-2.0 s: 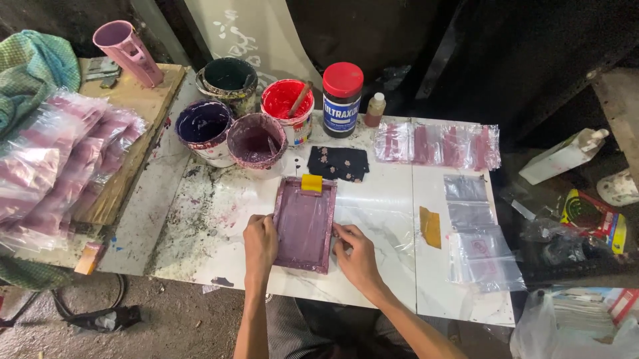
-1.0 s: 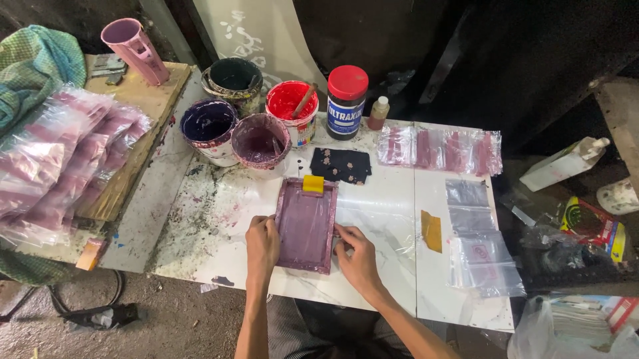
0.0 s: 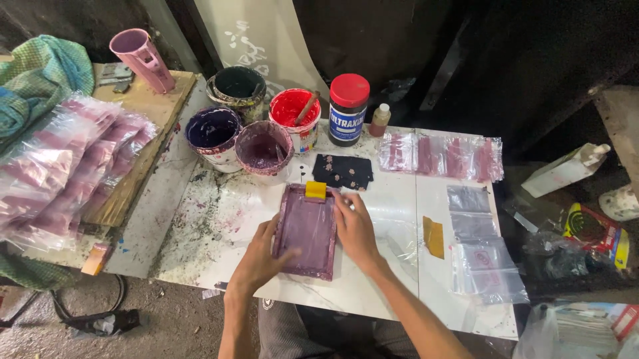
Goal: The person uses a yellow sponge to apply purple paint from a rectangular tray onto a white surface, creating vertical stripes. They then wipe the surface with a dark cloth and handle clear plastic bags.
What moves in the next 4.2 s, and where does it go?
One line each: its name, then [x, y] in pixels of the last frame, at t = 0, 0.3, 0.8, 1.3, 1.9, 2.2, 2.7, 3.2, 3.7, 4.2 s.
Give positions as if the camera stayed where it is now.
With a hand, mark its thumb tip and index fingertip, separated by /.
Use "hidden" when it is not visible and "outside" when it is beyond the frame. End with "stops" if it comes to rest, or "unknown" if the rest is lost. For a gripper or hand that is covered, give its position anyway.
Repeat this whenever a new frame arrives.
small yellow squeegee sponge: [316, 189] [314, 189] [304, 219] [307, 207] [300, 241] [309, 199] [298, 257] [308, 203] [296, 250] [302, 210]
left hand: [301, 255]/[280, 217] [294, 283]/[281, 218] [293, 279]/[283, 222] [291, 279]/[282, 220] [293, 280]/[283, 221] [292, 278]/[283, 222] [298, 280]/[283, 218] [291, 276]/[282, 222] stops
right hand: [335, 208]/[331, 193] [319, 190]/[317, 181] [308, 228]/[308, 224] [312, 211]/[310, 210] [308, 245]/[308, 246] [313, 203]/[312, 202] [314, 271]/[306, 259] [312, 209]/[313, 209] [303, 255]/[300, 253] [307, 214]/[306, 215]

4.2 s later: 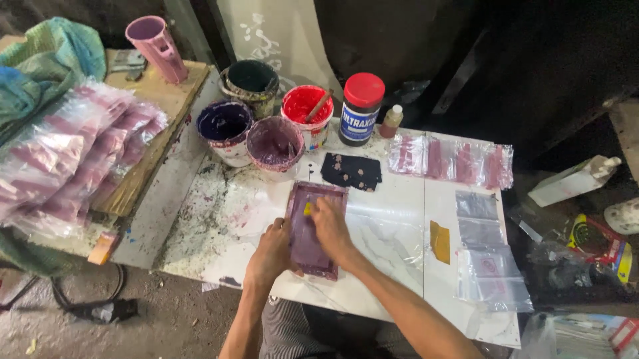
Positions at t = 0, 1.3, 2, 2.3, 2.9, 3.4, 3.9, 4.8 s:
small yellow squeegee sponge: [309, 209] [310, 254] [321, 219] [315, 201] [307, 238] [317, 216] [319, 193] [322, 188]
left hand: [295, 274]/[290, 225] [302, 279]/[288, 217] [297, 276]/[290, 224] [297, 277]/[289, 223] [297, 277]/[290, 225] [296, 276]/[290, 223] [297, 277]/[289, 221] [288, 226]/[282, 215]
right hand: [313, 214]/[311, 215] [319, 268]/[315, 253] [326, 217]/[322, 216] [319, 200]/[315, 197] [316, 244]/[312, 245] [324, 222]/[319, 216] [319, 191]/[317, 189] [353, 228]/[350, 222]

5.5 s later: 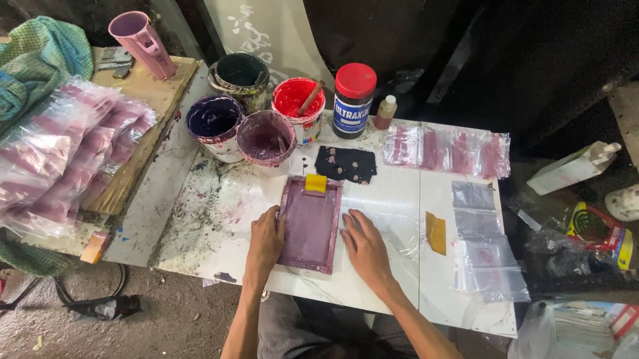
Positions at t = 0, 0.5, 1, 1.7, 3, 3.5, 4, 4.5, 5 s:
purple-stained rectangular screen frame: [310, 225] [310, 225] [310, 225] [309, 221] [343, 233] stops
left hand: [282, 217]/[280, 208] [282, 217]/[279, 208] [282, 216]/[280, 207] [280, 215]/[279, 207] [318, 226]/[313, 218] [295, 236]/[302, 222] [300, 247]/[309, 234] stops
right hand: [342, 232]/[343, 216] [343, 232]/[344, 216] [343, 233]/[344, 216] [344, 232]/[343, 215] [364, 237]/[372, 222] [367, 234]/[376, 220] [365, 237]/[372, 222] [365, 237]/[373, 221] [380, 230]/[377, 218]

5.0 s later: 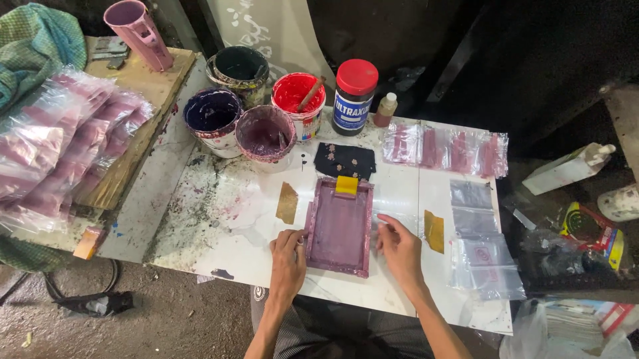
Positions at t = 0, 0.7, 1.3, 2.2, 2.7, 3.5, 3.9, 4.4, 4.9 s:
small yellow squeegee sponge: [346, 184] [346, 184] [346, 184] [340, 208] [343, 211] [340, 197] [339, 214] [339, 236] [336, 194]
left hand: [298, 246]/[307, 232] [299, 245]/[307, 232] [327, 252]/[312, 222] [340, 275]/[319, 214] [337, 274]/[316, 220] [331, 275]/[317, 230] [331, 273]/[317, 230] [336, 274]/[314, 228] [329, 271]/[317, 232]
right hand: [380, 229]/[377, 217] [368, 235]/[371, 219] [368, 202]/[368, 187] [357, 222]/[338, 205] [350, 221]/[342, 212] [346, 203]/[344, 202] [345, 222]/[342, 220] [362, 250]/[340, 240] [342, 195]/[338, 193]

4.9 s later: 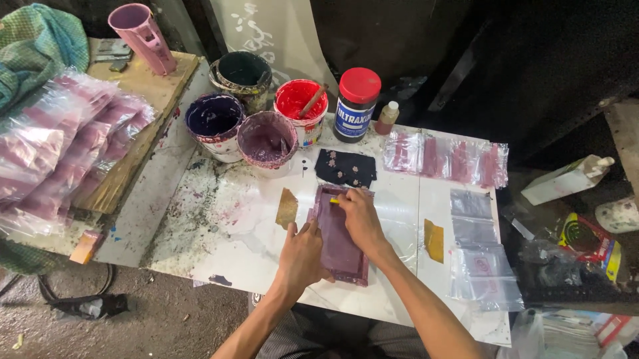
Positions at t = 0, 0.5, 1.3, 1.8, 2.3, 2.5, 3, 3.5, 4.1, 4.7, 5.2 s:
small yellow squeegee sponge: [335, 200] [329, 254] [342, 206] [338, 256] [343, 196] [341, 203] [332, 262] [341, 199] [341, 192] stops
left hand: [328, 278]/[316, 239] [331, 279]/[316, 238] [329, 278]/[317, 237] [335, 278]/[316, 230] [331, 280]/[318, 238] [329, 279]/[318, 237] [335, 280]/[316, 236] [331, 279]/[318, 240] [328, 276]/[318, 239] [286, 237]/[300, 225] [281, 240]/[301, 229]
right hand: [342, 202]/[338, 200] [338, 261]/[335, 261] [350, 209]/[345, 210] [345, 273]/[335, 262] [347, 197]/[342, 195] [347, 203]/[341, 204] [345, 273]/[335, 261] [345, 199]/[340, 193] [347, 192]/[344, 185] [376, 241]/[379, 225] [363, 251]/[372, 228]

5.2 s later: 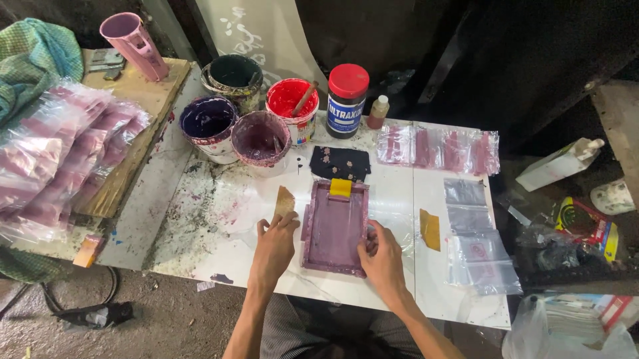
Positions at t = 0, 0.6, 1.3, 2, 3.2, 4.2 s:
purple-stained rectangular screen frame: [336, 228] [336, 230] [336, 229] [336, 229] [371, 236] [370, 234]
left hand: [279, 237]/[298, 225] [282, 224]/[298, 226] stops
right hand: [359, 243]/[368, 221] [359, 245]/[368, 223] [359, 246]/[367, 223] [359, 243]/[368, 222] [397, 251]/[402, 228] [396, 250]/[402, 228]

